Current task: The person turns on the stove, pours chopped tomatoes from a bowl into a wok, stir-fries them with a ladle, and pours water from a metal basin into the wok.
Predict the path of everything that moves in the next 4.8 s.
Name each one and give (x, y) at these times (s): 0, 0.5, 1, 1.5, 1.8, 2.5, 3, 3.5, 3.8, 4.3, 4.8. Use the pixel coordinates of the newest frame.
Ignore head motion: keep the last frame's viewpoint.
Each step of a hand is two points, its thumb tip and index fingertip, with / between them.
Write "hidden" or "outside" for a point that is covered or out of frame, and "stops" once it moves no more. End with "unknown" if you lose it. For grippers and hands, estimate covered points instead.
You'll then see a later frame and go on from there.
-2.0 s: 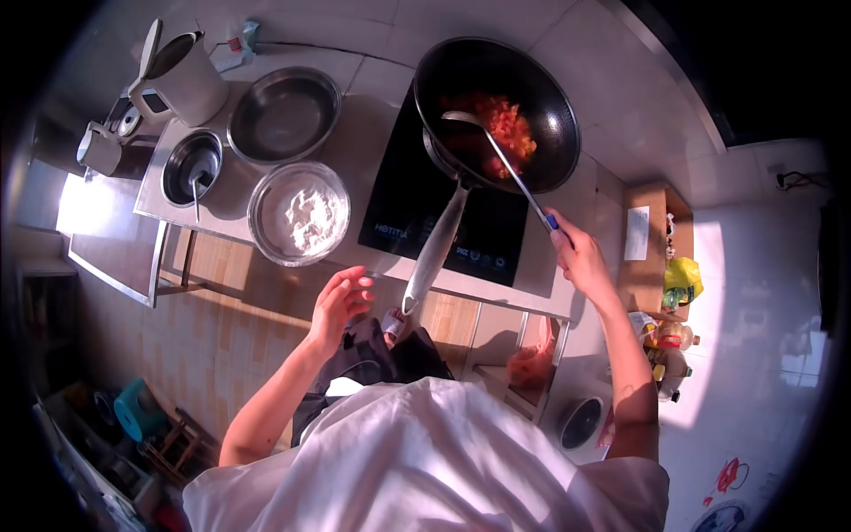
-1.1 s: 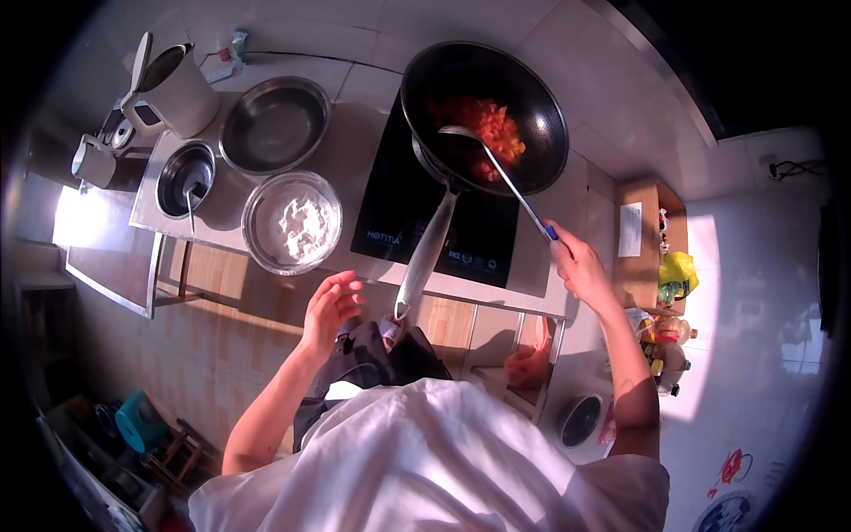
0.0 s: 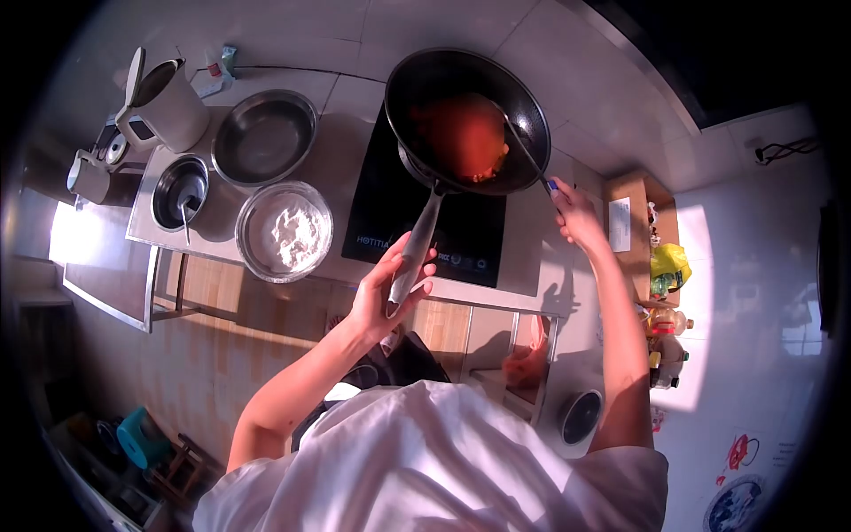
steel ladle with blue grip: (529, 156) (529, 164) (561, 160) (550, 153) (545, 162) (521, 135) (547, 189) (497, 151) (498, 167) stops
left hand: (400, 256)/(416, 235) (399, 256)/(416, 234) (336, 283)/(353, 267) (347, 275)/(366, 260) (352, 273)/(369, 259) (394, 260)/(414, 243) (389, 270)/(409, 252) (324, 319)/(320, 318) (288, 324)/(291, 320) (283, 352)/(287, 346) (289, 351)/(294, 345)
right hand: (556, 193)/(553, 182) (583, 205)/(577, 186) (607, 209)/(601, 188) (585, 190)/(580, 177) (575, 198)/(571, 187) (549, 177)/(547, 165) (600, 228)/(595, 207) (521, 216)/(520, 192) (436, 252)/(426, 222) (428, 254)/(418, 229) (426, 253)/(419, 233)

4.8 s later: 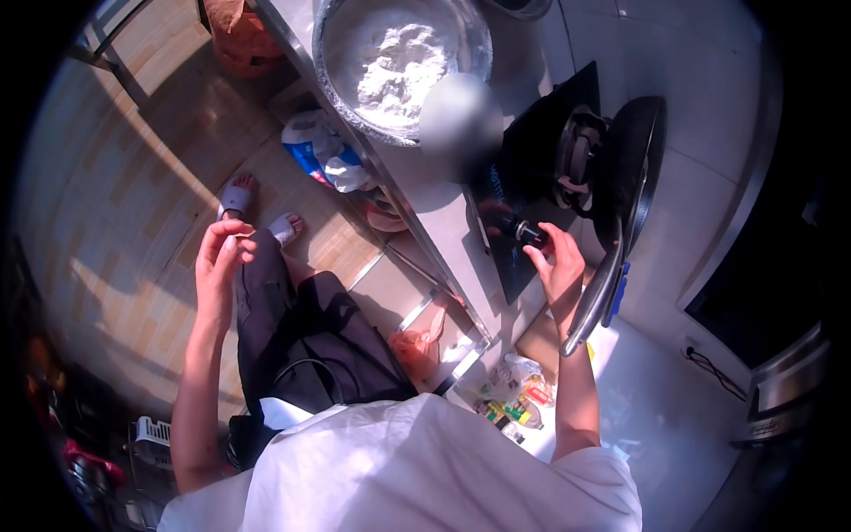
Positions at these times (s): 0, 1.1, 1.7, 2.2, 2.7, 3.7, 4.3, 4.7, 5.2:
steel ladle with blue grip: (625, 253) (625, 253) (659, 247) (660, 315) (660, 282) (658, 291) (660, 317) (664, 303) (658, 285)
wide steel basin: (516, 7) (516, 7) (516, 7) (516, 7) outside outside outside outside outside
left hand: (231, 236)/(241, 225) (267, 247)/(277, 235) (626, 294)/(616, 290) (599, 215)/(573, 185) outside outside outside outside outside
right hand: (530, 250)/(545, 227) (534, 276)/(557, 240) (646, 293)/(652, 275) (659, 366)/(669, 346) (644, 352)/(654, 328) (646, 342)/(657, 325) (646, 387)/(659, 359) (648, 355)/(660, 334) (648, 340)/(662, 318)

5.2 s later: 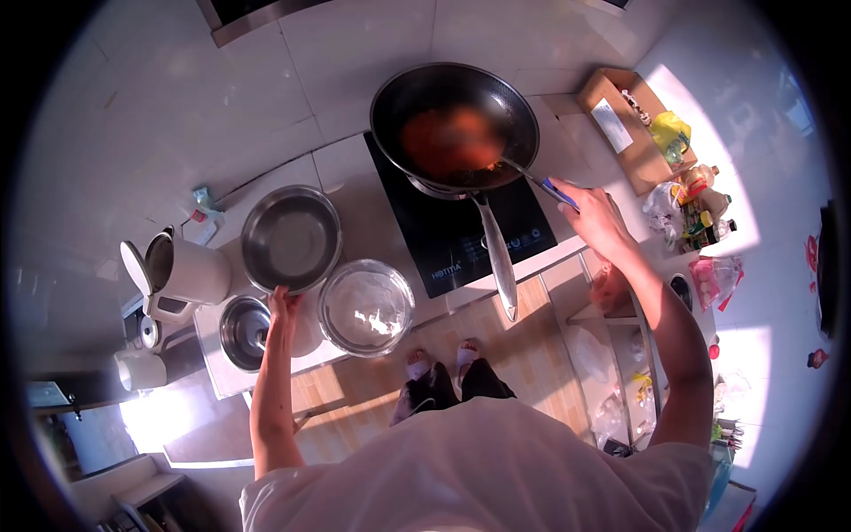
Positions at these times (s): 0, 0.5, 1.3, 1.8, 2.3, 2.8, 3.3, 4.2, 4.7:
steel ladle with blue grip: (524, 173) (532, 165) (543, 146) (531, 109) (576, 141) (579, 147) (548, 151) (552, 146) (529, 140)
wide steel basin: (291, 239) (278, 211) (385, 167) (422, 173) (388, 153) (381, 152) (392, 138) (393, 115) (391, 111)
left hand: (284, 284)/(289, 279) (252, 268)/(262, 256) (348, 242)/(361, 232) (405, 254)/(403, 240) (375, 224)/(376, 211) (364, 227)/(365, 214) (368, 198)/(377, 193) (378, 147)/(380, 154) (374, 139)/(376, 149)
right hand: (568, 203)/(555, 175) (574, 218)/(564, 188) (596, 187)/(586, 163) (584, 133)/(570, 116) (633, 151)/(618, 134) (636, 162)/(619, 143) (597, 170)/(585, 148) (585, 143)/(586, 152) (581, 166)/(566, 141)

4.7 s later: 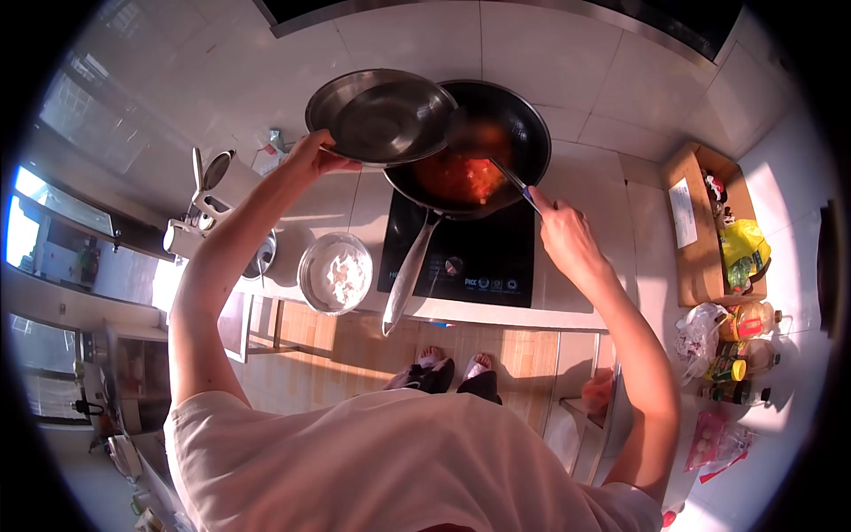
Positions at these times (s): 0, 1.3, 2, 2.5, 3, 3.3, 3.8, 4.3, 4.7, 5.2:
steel ladle with blue grip: (509, 177) (557, 180) (555, 178) (554, 174) (508, 166) (484, 164) (488, 176) (488, 176) (483, 169) (548, 30)
wide steel basin: (382, 117) (361, 109) (361, 94) (358, 95) (306, 161) (315, 184) (329, 208) (318, 196) stops
left hand: (334, 138)/(347, 146) (313, 129)/(325, 135) (315, 115)/(325, 120) (315, 132)/(332, 134) (290, 196)/(302, 195) (302, 216)/(312, 213) (298, 221)/(305, 228) (288, 365)/(279, 358) (319, 366)/(314, 354) (328, 369)/(325, 344)
right hand: (549, 222)/(538, 188) (590, 253)/(594, 221) (588, 256)/(594, 224) (587, 252)/(591, 221) (538, 234)/(527, 195) (511, 231)/(500, 197) (447, 280)/(430, 248) (450, 279)/(436, 259) (480, 239)/(476, 204) (553, 152)/(560, 122)

